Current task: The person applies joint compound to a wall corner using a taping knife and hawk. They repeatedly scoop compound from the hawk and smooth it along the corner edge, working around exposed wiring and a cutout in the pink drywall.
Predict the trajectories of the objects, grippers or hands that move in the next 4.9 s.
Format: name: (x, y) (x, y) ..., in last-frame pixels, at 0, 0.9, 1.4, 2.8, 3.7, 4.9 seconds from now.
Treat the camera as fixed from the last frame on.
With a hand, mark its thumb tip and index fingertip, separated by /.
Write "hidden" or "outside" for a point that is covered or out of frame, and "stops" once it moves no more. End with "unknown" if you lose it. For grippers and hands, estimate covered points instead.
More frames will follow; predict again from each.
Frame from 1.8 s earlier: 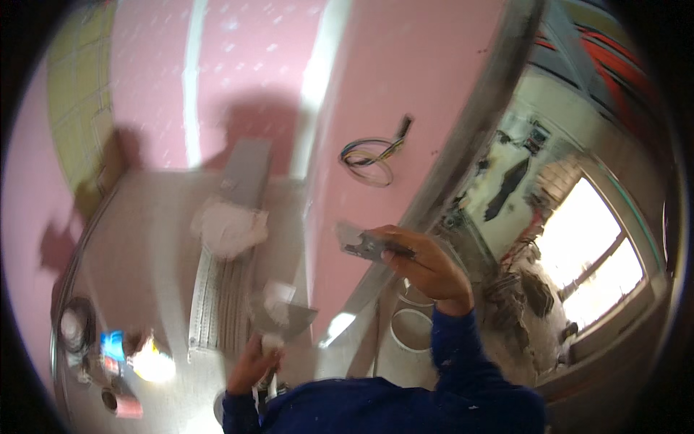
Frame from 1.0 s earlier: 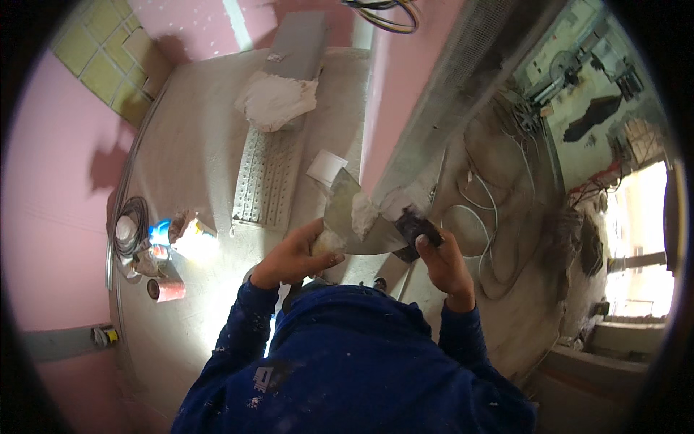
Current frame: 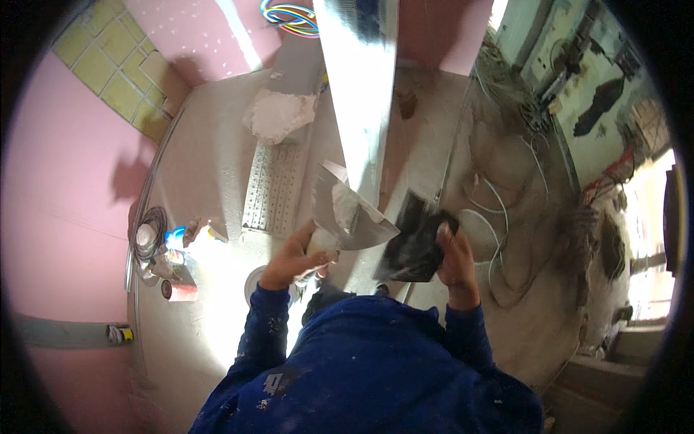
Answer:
wide taping knife with handle: (340, 221) (389, 255) (340, 222) (306, 212) (320, 234) (311, 228)
dark rectangular metal scraper blade: (416, 239) (429, 249) (406, 255) (447, 219) hidden hidden
left hand: (330, 255)/(331, 220) (375, 285)/(377, 252) (340, 251)/(330, 231) (297, 234)/(303, 218) (312, 257)/(312, 254) (306, 246)/(308, 260)
right hand: (443, 224)/(427, 221) (440, 251)/(429, 241) (415, 254)/(408, 248) (464, 225)/(457, 206) unknown

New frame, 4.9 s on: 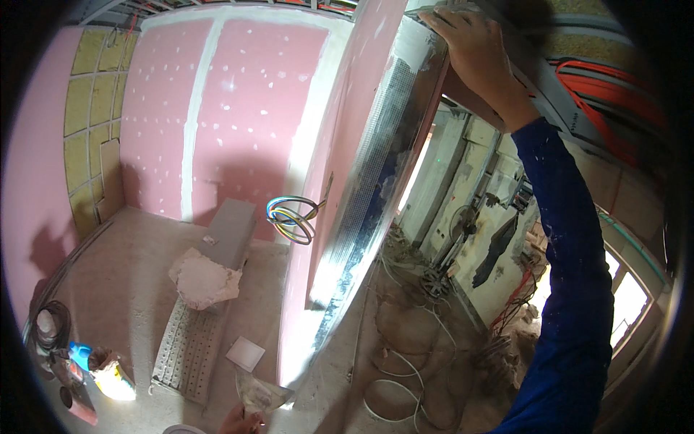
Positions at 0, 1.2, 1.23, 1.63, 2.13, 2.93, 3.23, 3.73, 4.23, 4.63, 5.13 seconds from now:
wide taping knife with handle: (258, 400) (264, 402) (264, 402) (273, 409) (271, 406) (280, 400) (252, 393) (234, 381) (219, 386) stops
dark rectangular metal scraper blade: (436, 22) (441, 17) (439, 16) (419, 106) (418, 63) (415, 95) (423, 143) (432, 41) (433, 127) (433, 69) (439, 29)
left hand: (255, 415)/(257, 427) (258, 419)/(259, 423) (260, 420)/(260, 422) (270, 424)/(269, 426) (268, 421)/(265, 415) (281, 414)/(278, 409) (249, 408)/(249, 400) (224, 394)/(228, 392) (213, 397)/(216, 395) (210, 399)/(214, 398) (213, 393)/(216, 397)
right hand: (454, 36)/(424, 14) (453, 45)/(440, 20) (450, 39)/(436, 18) (422, 121)/(404, 90) (427, 90)/(395, 84) (421, 108)/(398, 75) (427, 157)/(399, 125) (447, 61)/(418, 23) (432, 144)/(409, 103) (441, 94)/(415, 52) (457, 51)/(427, 14)

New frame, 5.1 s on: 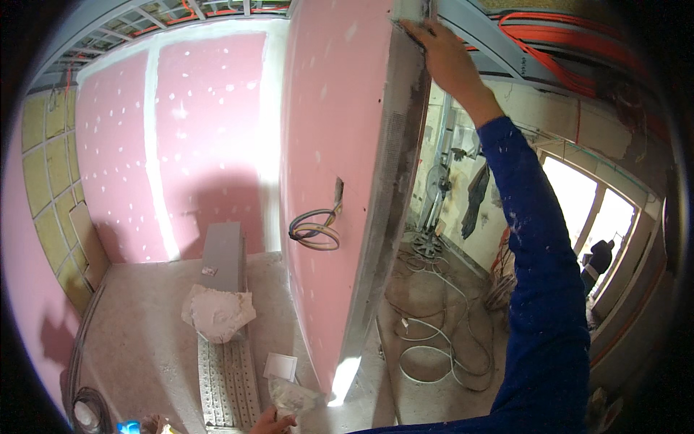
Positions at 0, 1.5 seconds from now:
wide taping knife with handle: (288, 403) (274, 429)
dark rectangular metal scraper blade: (415, 30) (355, 130)
left hand: (286, 415)/(290, 418) outside
right hand: (432, 47)/(405, 18) (294, 154)/(299, 149)

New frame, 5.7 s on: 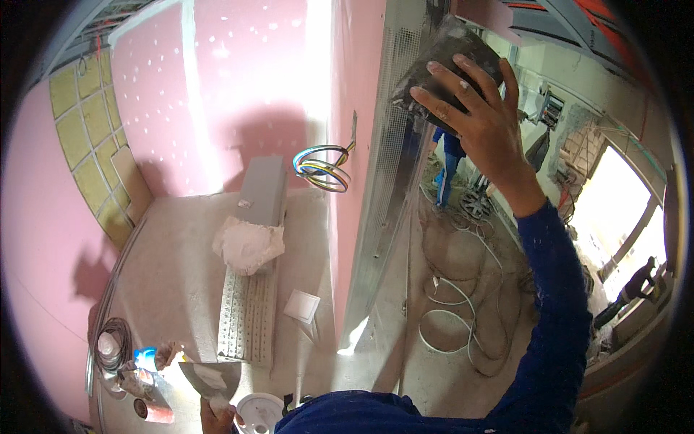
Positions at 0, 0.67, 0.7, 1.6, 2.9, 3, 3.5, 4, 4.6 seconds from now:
wide taping knife with handle: (215, 388) (272, 358) (275, 355) (338, 281) (283, 322) (286, 319) (271, 331) (264, 339) (256, 349)
dark rectangular metal scraper blade: (449, 76) (451, 64) (456, 66) (414, 257) (465, 64) (449, 28) (423, 133) (421, 7) (383, 98)
left hand: (227, 405)/(225, 399) (283, 380)/(269, 363) (285, 377)/(269, 358) (341, 326)/(335, 290) (288, 349)/(281, 327) (288, 347)/(281, 323) (274, 355)/(269, 338) (264, 362)/(262, 347) (257, 373)/(253, 360)
right hand: (455, 105)/(415, 91) (467, 86)/(423, 83) (472, 91)/(428, 86) (421, 303)/(397, 297) (479, 83)/(434, 60) (468, 57)/(426, 24) (432, 158)/(400, 120) (422, 22)/(418, 9) (324, 119)/(334, 103)

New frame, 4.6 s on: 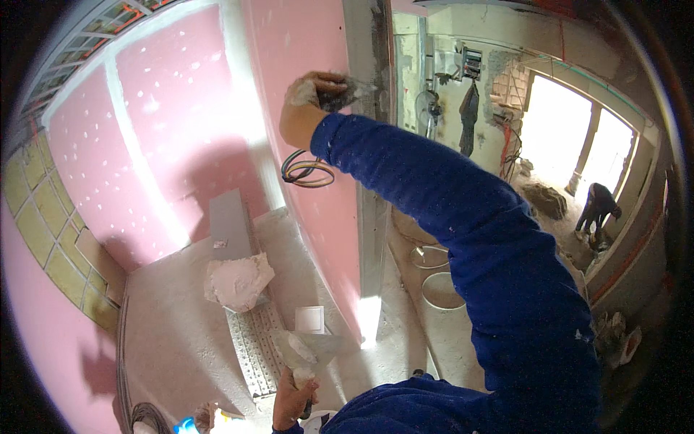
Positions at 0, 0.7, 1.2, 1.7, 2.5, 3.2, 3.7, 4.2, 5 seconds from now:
wide taping knife with handle: (304, 358) (322, 335) (351, 321) (333, 318) (295, 269) (283, 284) (284, 285) (270, 287) (271, 296)
dark rectangular metal scraper blade: (345, 93) (371, 269) (390, 306) (413, 301) outside (305, 12) (339, 149) (441, 18) (401, 96)
left hand: (316, 379)/(305, 370) (326, 355)/(318, 344) (352, 345)/(343, 326) (341, 337)/(328, 330) (293, 286)/(293, 278) (279, 297)/(280, 289) (279, 301)/(280, 294) (267, 300)/(269, 293) (266, 307)/(263, 292)
right hand: (300, 124)/(305, 108) (382, 279)/(369, 260) (408, 320)/(387, 306) (421, 299)/(415, 295) outside (323, 27)/(324, 12) (336, 175)/(338, 155) (435, 39)/(443, 36) (406, 114)/(388, 85)

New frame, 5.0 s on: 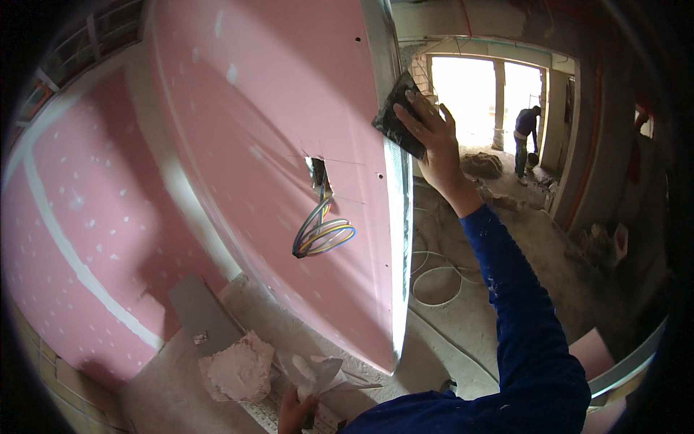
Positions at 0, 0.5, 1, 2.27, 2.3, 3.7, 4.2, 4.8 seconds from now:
wide taping knife with handle: (309, 381) (343, 360) (353, 353) (342, 371) (343, 370) (399, 343) (412, 359) (389, 355)
dark rectangular metal scraper blade: (406, 116) (463, 214) (415, 3) (451, 260) (444, 275) (436, 341) (457, 327) (430, 343)
left hand: (314, 394)/(296, 380) (346, 378)/(340, 364) (358, 375)/(351, 363) (345, 386)/(340, 377) (344, 387)/(340, 377) (402, 370)/(393, 348) (403, 378)/(400, 364) (383, 378)/(386, 356)
right hand: (409, 135)/(394, 107) (478, 215)/(469, 207) (423, 14)/outside (440, 275)/(431, 259) (444, 283)/(434, 270) (442, 329)/(436, 331) (453, 330)/(449, 321) (439, 353)/(428, 337)

